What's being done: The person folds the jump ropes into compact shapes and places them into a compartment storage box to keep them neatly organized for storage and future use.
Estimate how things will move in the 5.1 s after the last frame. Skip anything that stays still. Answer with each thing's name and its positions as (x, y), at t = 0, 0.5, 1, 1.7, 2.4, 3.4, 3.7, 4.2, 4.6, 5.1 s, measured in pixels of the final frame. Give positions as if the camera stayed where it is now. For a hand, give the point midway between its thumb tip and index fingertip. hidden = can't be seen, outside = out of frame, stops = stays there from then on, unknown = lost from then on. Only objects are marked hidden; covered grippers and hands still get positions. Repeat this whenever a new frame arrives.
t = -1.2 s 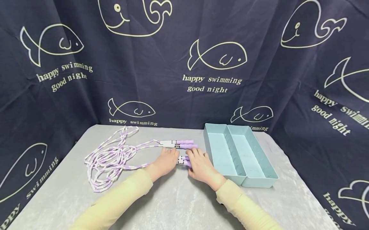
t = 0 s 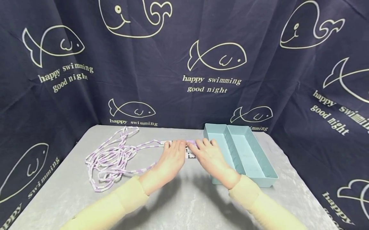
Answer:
purple and white jump rope: (190, 153) (195, 148) (204, 136) (216, 124) (206, 135) (188, 154) (189, 156) (193, 154) (197, 144) (199, 141)
left hand: (185, 148) (182, 153) (171, 171) (165, 187) (172, 166) (192, 138) (194, 133) (184, 129) (180, 142) (177, 159)
right hand: (197, 148) (213, 143) (226, 132) (238, 124) (228, 130) (206, 143) (204, 147) (210, 145) (216, 138) (220, 134)

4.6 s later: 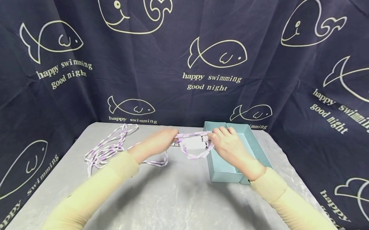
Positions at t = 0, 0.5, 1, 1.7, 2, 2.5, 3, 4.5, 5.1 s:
purple and white jump rope: (197, 142) (199, 139) (202, 135) (198, 143) (194, 148) (188, 160) (184, 164) (202, 129) (202, 134)
left hand: (180, 140) (177, 157) (179, 179) (188, 170) (187, 148) (179, 130) (174, 132) (184, 169) (186, 168)
right hand: (216, 137) (220, 132) (220, 130) (214, 137) (210, 140) (205, 148) (199, 149) (220, 127) (220, 131)

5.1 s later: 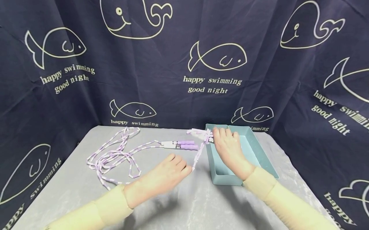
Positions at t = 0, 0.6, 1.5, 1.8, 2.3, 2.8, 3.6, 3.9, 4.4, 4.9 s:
purple and white jump rope: (203, 136) (201, 153) (192, 180) (193, 176) (197, 175) (196, 155) (206, 127) (206, 124) (202, 132) (198, 140)
left hand: (187, 171) (191, 143) (184, 128) (183, 132) (180, 138) (181, 146) (178, 161) (182, 166) (188, 170) (192, 161)
right hand: (221, 133) (213, 146) (204, 164) (204, 160) (208, 157) (213, 143) (222, 127) (224, 124) (219, 129) (215, 137)

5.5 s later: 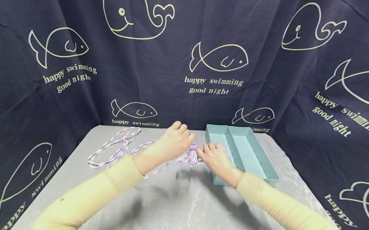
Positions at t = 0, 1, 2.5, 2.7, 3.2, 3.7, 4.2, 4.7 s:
purple and white jump rope: (193, 157) (188, 179) (195, 147) (196, 138) (198, 124) (197, 127) (194, 141) (189, 152)
left hand: (190, 136) (182, 124) (178, 149) (179, 156) (183, 170) (188, 169) (187, 157) (181, 136)
right hand: (208, 152) (199, 162) (210, 140) (212, 135) (213, 125) (214, 124) (209, 134) (205, 144)

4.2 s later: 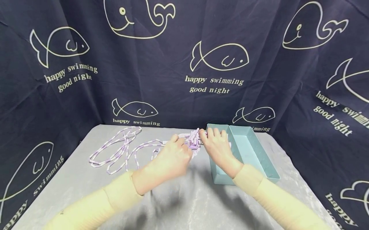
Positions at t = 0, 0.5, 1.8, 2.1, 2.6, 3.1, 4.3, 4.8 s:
purple and white jump rope: (194, 141) (189, 151) (195, 160) (198, 149) (205, 129) (207, 119) (195, 152) (189, 166)
left hand: (188, 156) (181, 136) (161, 130) (164, 134) (172, 147) (182, 164) (185, 150) (178, 141)
right hand: (210, 133) (205, 143) (208, 147) (213, 139) (223, 125) (224, 122) (209, 146) (204, 154)

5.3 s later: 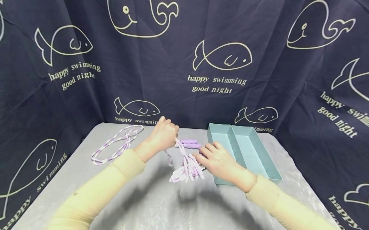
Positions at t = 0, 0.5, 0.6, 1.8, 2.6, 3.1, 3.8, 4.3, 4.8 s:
purple and white jump rope: (190, 169) (199, 148) (199, 146) (203, 132) (198, 146) (193, 157) (195, 158) (197, 156) (198, 154)
left hand: (177, 134) (172, 139) (174, 143) (191, 168) (194, 161) (190, 144) (193, 143) (195, 144) (196, 147)
right hand: (203, 155) (214, 143) (217, 141) (221, 132) (214, 139) (209, 146) (209, 148) (211, 145) (212, 144)

